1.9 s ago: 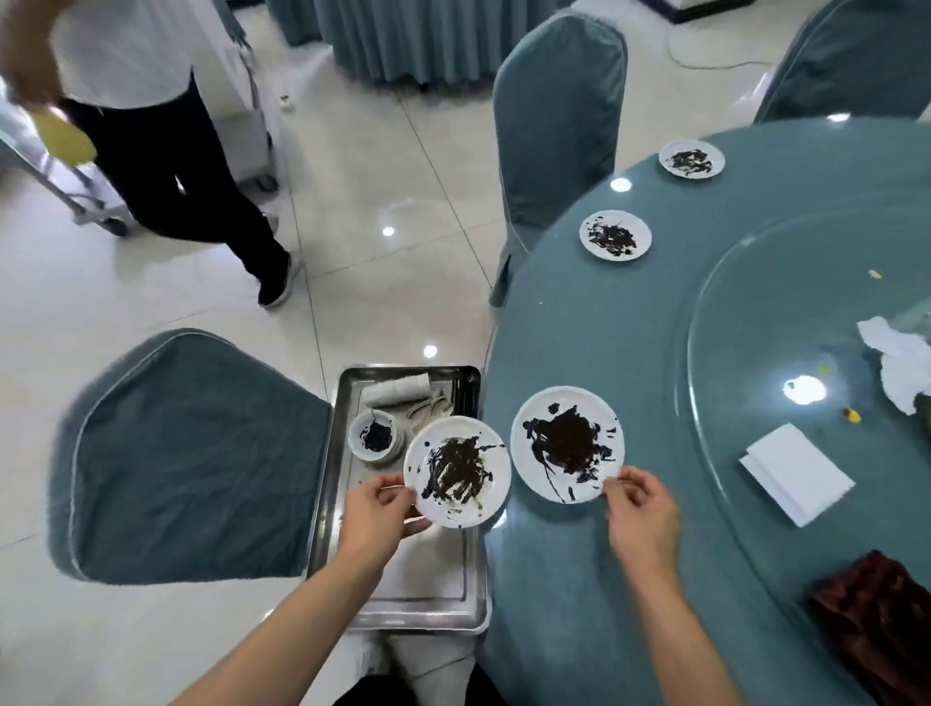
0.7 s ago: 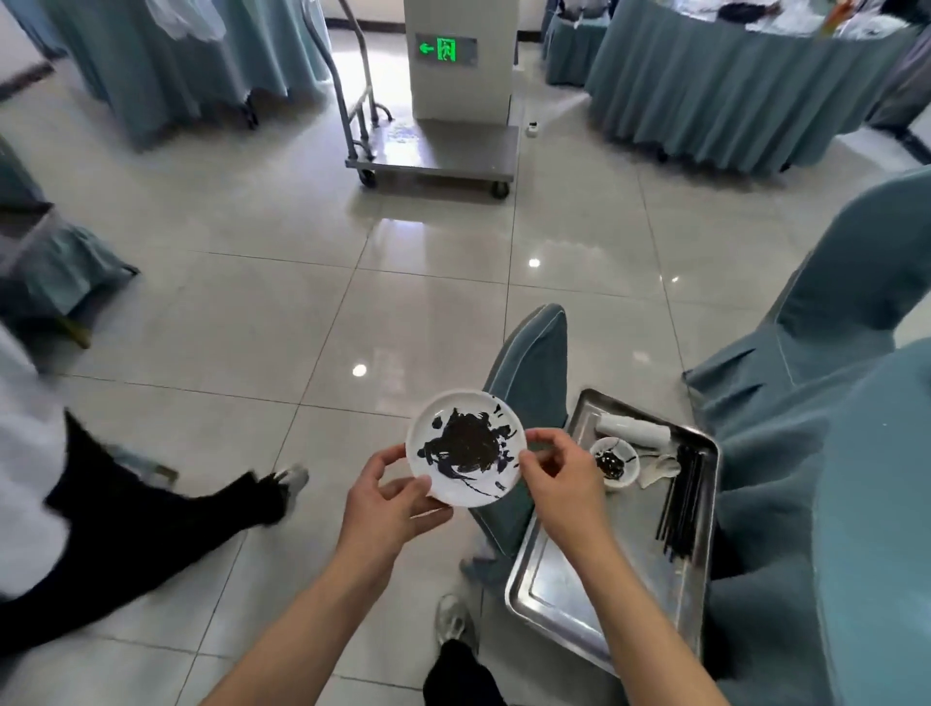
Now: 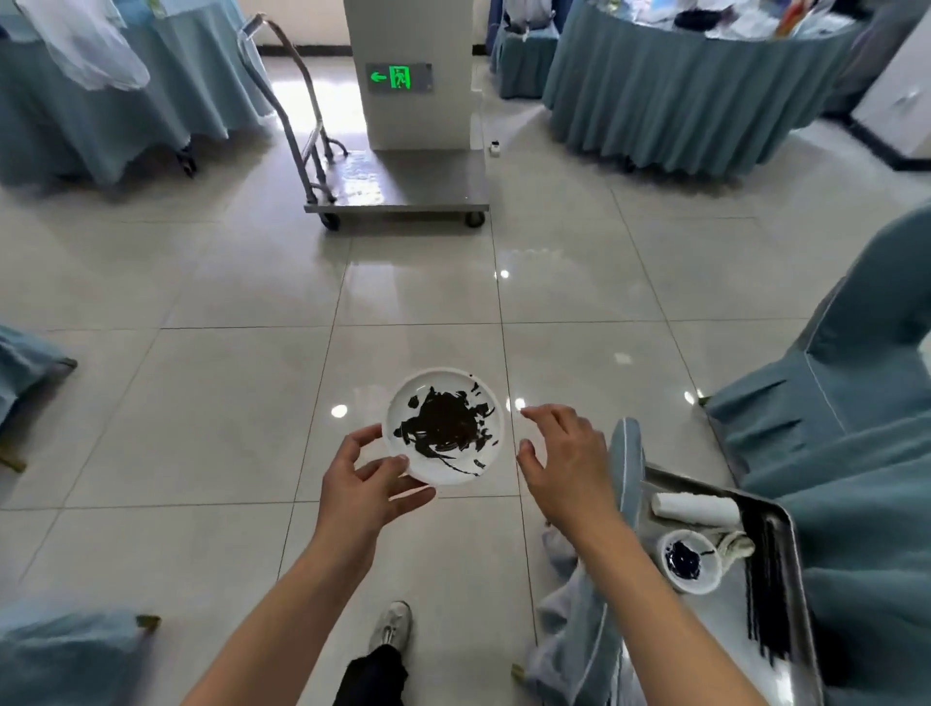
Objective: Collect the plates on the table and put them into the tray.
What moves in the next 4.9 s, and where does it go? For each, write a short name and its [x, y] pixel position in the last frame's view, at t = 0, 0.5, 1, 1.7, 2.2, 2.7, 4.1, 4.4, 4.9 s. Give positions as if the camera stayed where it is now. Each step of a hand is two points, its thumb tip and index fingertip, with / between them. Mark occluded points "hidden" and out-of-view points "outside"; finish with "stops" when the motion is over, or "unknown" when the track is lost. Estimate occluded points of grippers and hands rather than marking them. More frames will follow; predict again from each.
small white dirty plate: [444, 426] [505, 305] [674, 241] [845, 226] outside outside hidden hidden hidden
left hand: [402, 464]/[393, 431] [464, 319]/[468, 296] [632, 241]/[639, 227] [803, 215]/[822, 207] [902, 233]/[921, 230] outside outside outside outside
right hand: [526, 444]/[526, 414] [576, 355]/[589, 333] [715, 300]/[733, 288] [862, 295]/[888, 292] outside outside outside outside outside

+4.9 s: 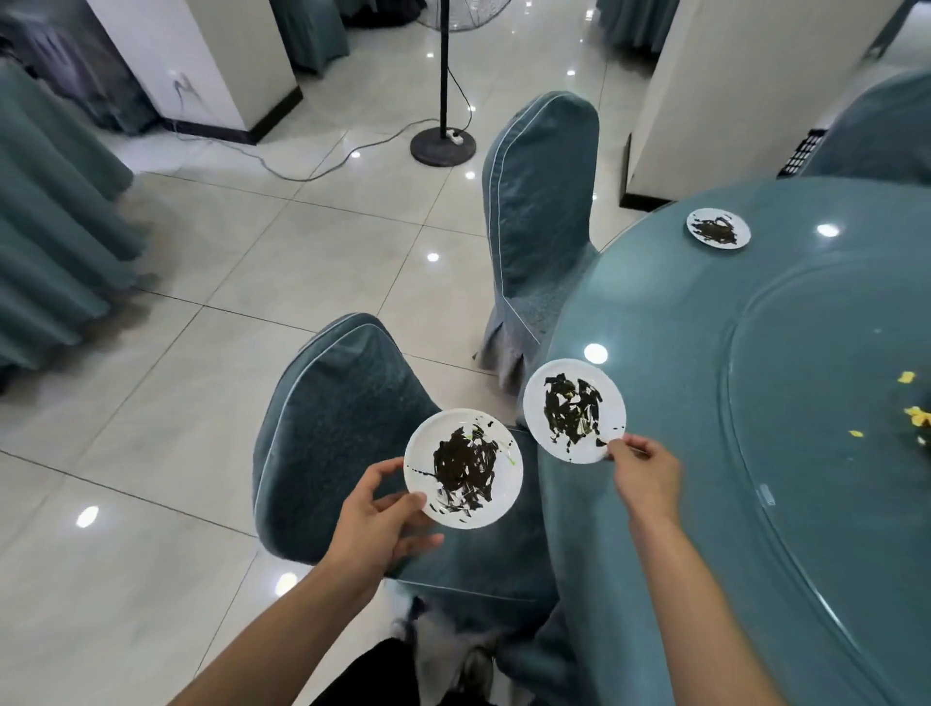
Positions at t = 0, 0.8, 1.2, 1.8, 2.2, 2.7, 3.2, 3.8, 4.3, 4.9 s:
small white dirty plate: [575, 410] [263, 413] [178, 367] [268, 224] [339, 167] [419, 94] [521, 78] [629, 93] [684, 91] [729, 120]
left hand: [425, 501]/[416, 470] [165, 441]/[167, 410] [75, 387]/[77, 359] [199, 212]/[205, 192] [286, 147]/[293, 132] [377, 68]/[386, 55] [490, 47]/[501, 38] [607, 58]/[622, 53] [672, 54]/[689, 53] [725, 80]/[743, 84]
right hand: [611, 447]/[612, 442] [289, 405]/[275, 387] [219, 358]/[226, 336] [317, 227]/[333, 213] [386, 168]/[399, 152] [449, 100]/[463, 91] [552, 95]/[567, 90] [638, 127]/[655, 129] [673, 148]/[686, 159] [695, 205]/[685, 218]

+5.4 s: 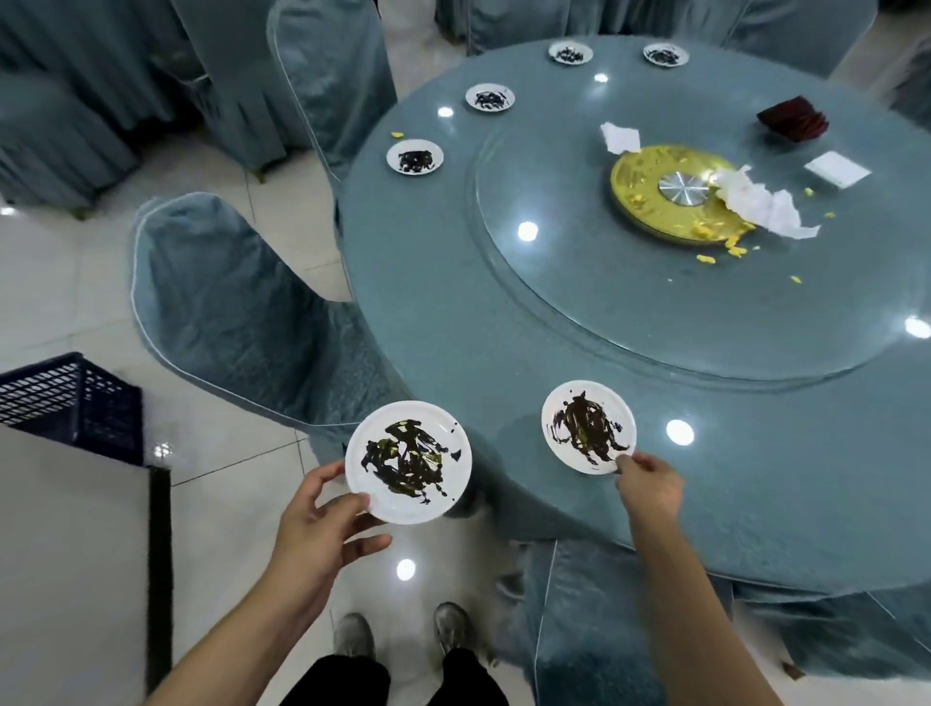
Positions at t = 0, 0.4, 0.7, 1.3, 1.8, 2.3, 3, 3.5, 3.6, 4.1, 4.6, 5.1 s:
small white dirty plate: [407, 461] [305, 398] hidden hidden hidden hidden hidden hidden hidden hidden hidden hidden
small white dirty plate: [589, 426] [388, 348] [235, 357] [100, 272] [117, 181] [183, 122] [279, 89] [344, 97] [355, 99] [406, 98] [416, 106] hidden
small white dirty plate: [415, 157] [415, 157] [415, 157] [415, 157] [415, 157] [415, 157] [415, 157] [415, 158] [419, 164] [448, 158] [426, 107] [423, 114]
left hand: [367, 501]/[360, 466] [267, 435]/[258, 407] [153, 395]/[144, 367] [24, 292]/[20, 271] [52, 180]/[52, 161] [125, 109]/[136, 94] [237, 67]/[249, 59] [311, 76]/[322, 69] [324, 77]/[334, 71] [381, 81]/[392, 76] [402, 84]/[410, 85] [401, 90]/[411, 88]
right hand: [618, 461]/[619, 461] [426, 356]/[422, 351] [271, 332]/[251, 327] [114, 234]/[106, 229] [179, 172]/[182, 158] [227, 133]/[242, 119] [335, 135]/[356, 131] [389, 151]/[413, 154] [394, 156]/[415, 163] [427, 152]/[433, 160] [429, 94]/[432, 98] [486, 104]/[484, 110]

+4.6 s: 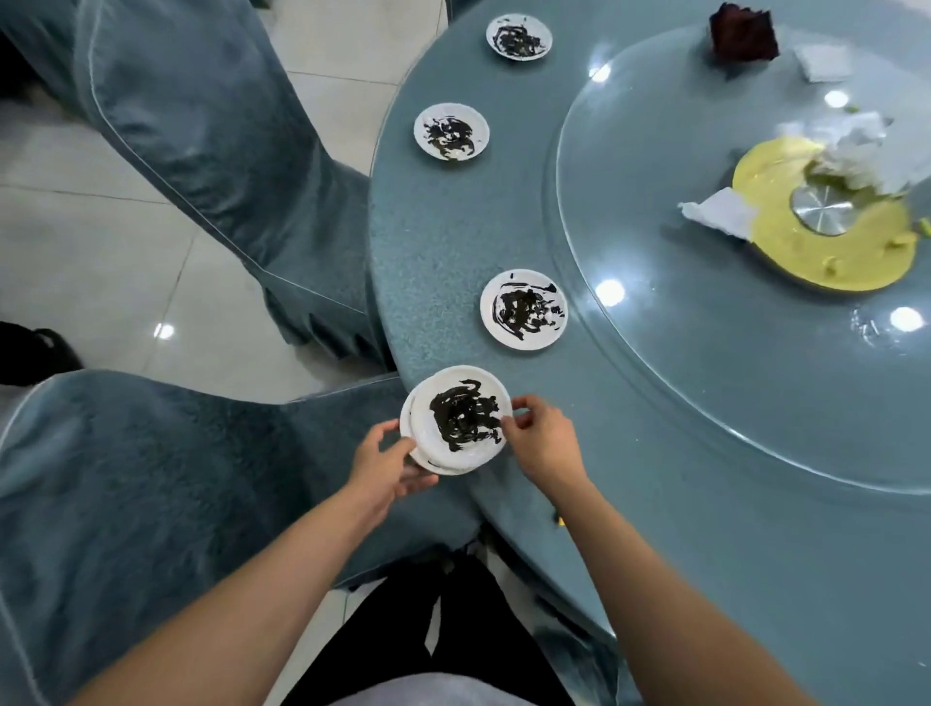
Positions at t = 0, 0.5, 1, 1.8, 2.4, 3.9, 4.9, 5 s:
small white dirty plate: [461, 416] [453, 424] [451, 435] hidden hidden hidden hidden hidden
small white dirty plate: [524, 310] [520, 302] [464, 399] [368, 484] outside outside outside outside
left hand: [416, 443]/[408, 425] [418, 449]/[411, 424] [413, 443]/[414, 433] [347, 538]/[327, 513] outside outside outside outside
right hand: [506, 418]/[507, 414] [542, 327]/[548, 337] [513, 396]/[511, 395] [433, 422]/[424, 401] [131, 533]/[110, 495] [34, 256]/[48, 217] [168, 9]/outside outside

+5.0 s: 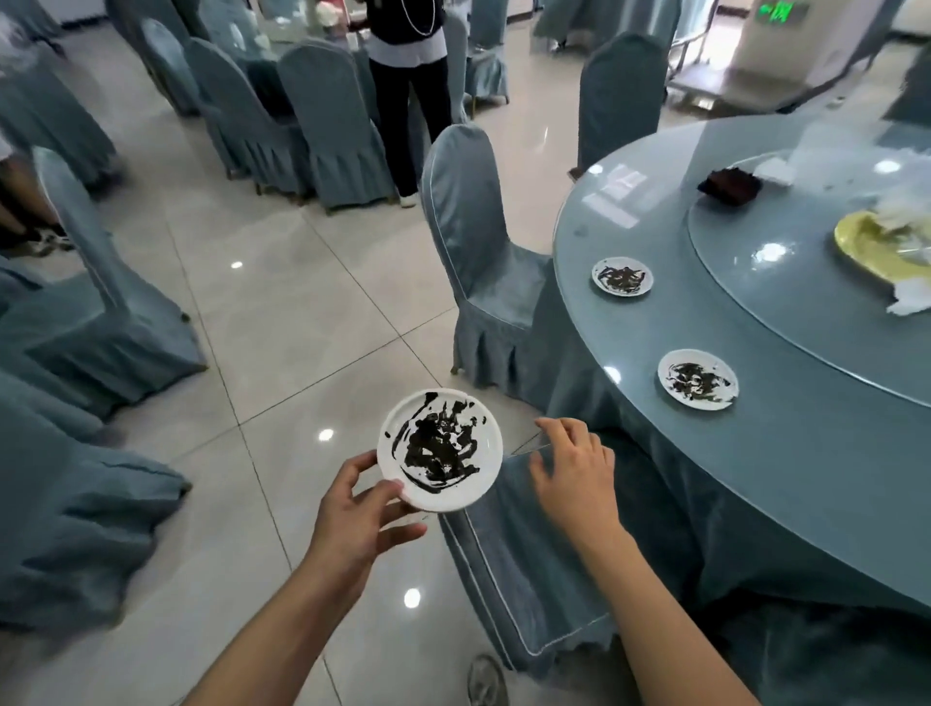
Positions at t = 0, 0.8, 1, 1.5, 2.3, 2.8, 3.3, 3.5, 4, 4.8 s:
small white dirty plate: [439, 450] [433, 292] [451, 277] [542, 257] [570, 281] hidden hidden hidden hidden hidden
small white dirty plate: [697, 380] [697, 380] [697, 380] [697, 380] [697, 380] [695, 377] [639, 324] [583, 296] [551, 270] [435, 128]
small white dirty plate: [623, 277] [623, 277] [623, 277] [623, 277] [608, 274] [575, 288] [574, 287] [571, 282] hidden hidden
left hand: [398, 484]/[392, 453] [398, 297]/[408, 282] [418, 280]/[428, 267] [512, 254]/[523, 247] [548, 274]/[557, 271] [551, 275]/[560, 272] [552, 273]/[559, 269] [559, 268]/[560, 270] [526, 255]/[534, 247] [411, 118]/[415, 111]
right hand: [539, 458]/[541, 427] [497, 341]/[515, 328] [511, 331]/[529, 320] [602, 298]/[620, 298] [626, 290]/[626, 291] [669, 359]/[670, 374] [630, 326]/[634, 328] [594, 298]/[598, 299] [586, 273]/[594, 273] [464, 143]/[474, 133]

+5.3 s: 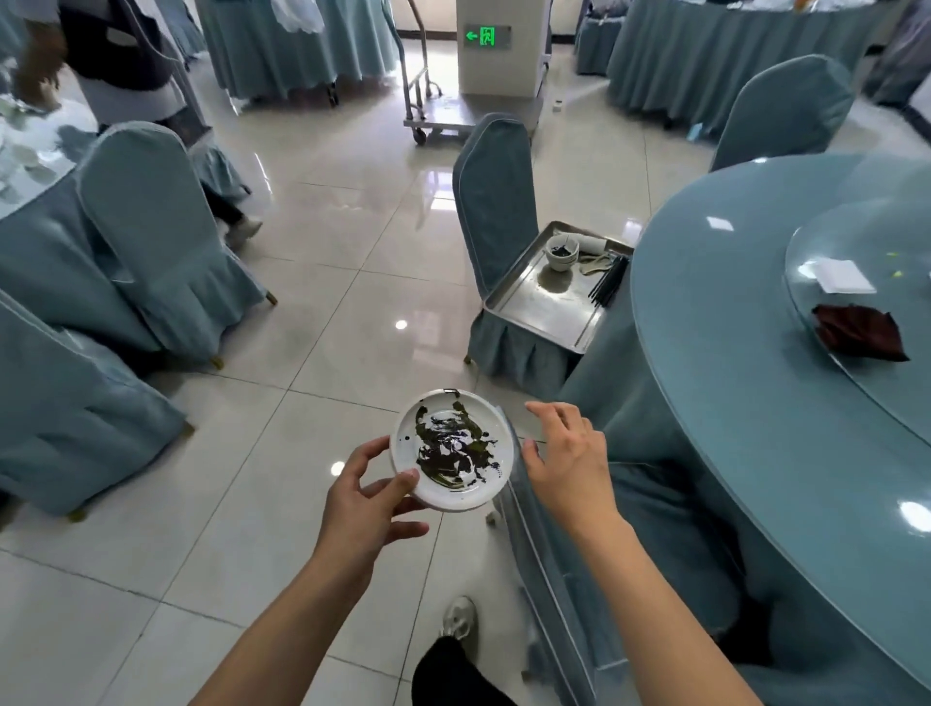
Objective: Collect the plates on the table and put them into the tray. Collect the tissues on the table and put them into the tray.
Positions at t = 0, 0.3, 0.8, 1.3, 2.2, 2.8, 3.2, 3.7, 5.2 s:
small white dirty plate: [452, 450] [445, 357] [471, 260] [510, 232] [557, 281] [567, 260] [585, 204] [585, 204] hidden
left hand: [415, 475]/[402, 442] [414, 372]/[406, 344] [444, 273]/[444, 255] [486, 242]/[490, 231] [539, 290]/[540, 282] [551, 268]/[551, 264] [584, 221]/[591, 218] [630, 200]/[642, 200] [822, 284]/[831, 291]
right hand: [530, 441]/[531, 408] [515, 375]/[519, 349] [527, 298]/[537, 283] [551, 266]/[563, 255] [571, 290]/[578, 285] [578, 274]/[585, 268] [605, 227]/[616, 221] [667, 215]/[687, 210] outside

